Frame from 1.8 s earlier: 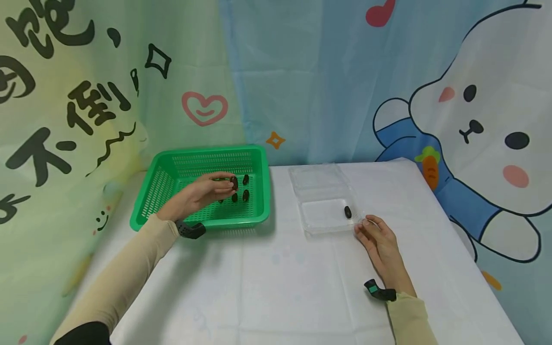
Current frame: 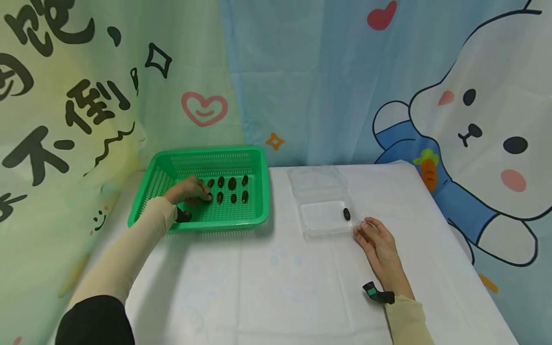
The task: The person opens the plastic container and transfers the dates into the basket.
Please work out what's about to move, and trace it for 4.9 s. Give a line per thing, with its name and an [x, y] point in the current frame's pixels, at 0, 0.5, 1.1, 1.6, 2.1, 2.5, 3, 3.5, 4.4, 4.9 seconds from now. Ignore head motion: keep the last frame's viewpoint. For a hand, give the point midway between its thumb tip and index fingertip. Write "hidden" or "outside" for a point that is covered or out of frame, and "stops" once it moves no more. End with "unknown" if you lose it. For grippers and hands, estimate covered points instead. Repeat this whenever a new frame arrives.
left hand: [219, 197] [213, 190] [213, 181] [229, 181] [262, 189] [295, 199] [332, 206] [353, 208] [352, 214] [349, 215]

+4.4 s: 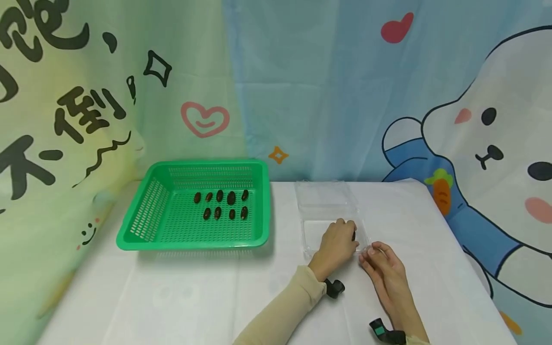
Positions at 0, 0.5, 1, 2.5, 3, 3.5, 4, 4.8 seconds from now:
dark brown date: [354, 235] [352, 236] [353, 234] [323, 220] [278, 209] [233, 198] [207, 197] [194, 210]
left hand: [359, 235] [355, 236] [356, 234] [328, 219] [285, 209] [243, 196] [215, 195] [204, 210]

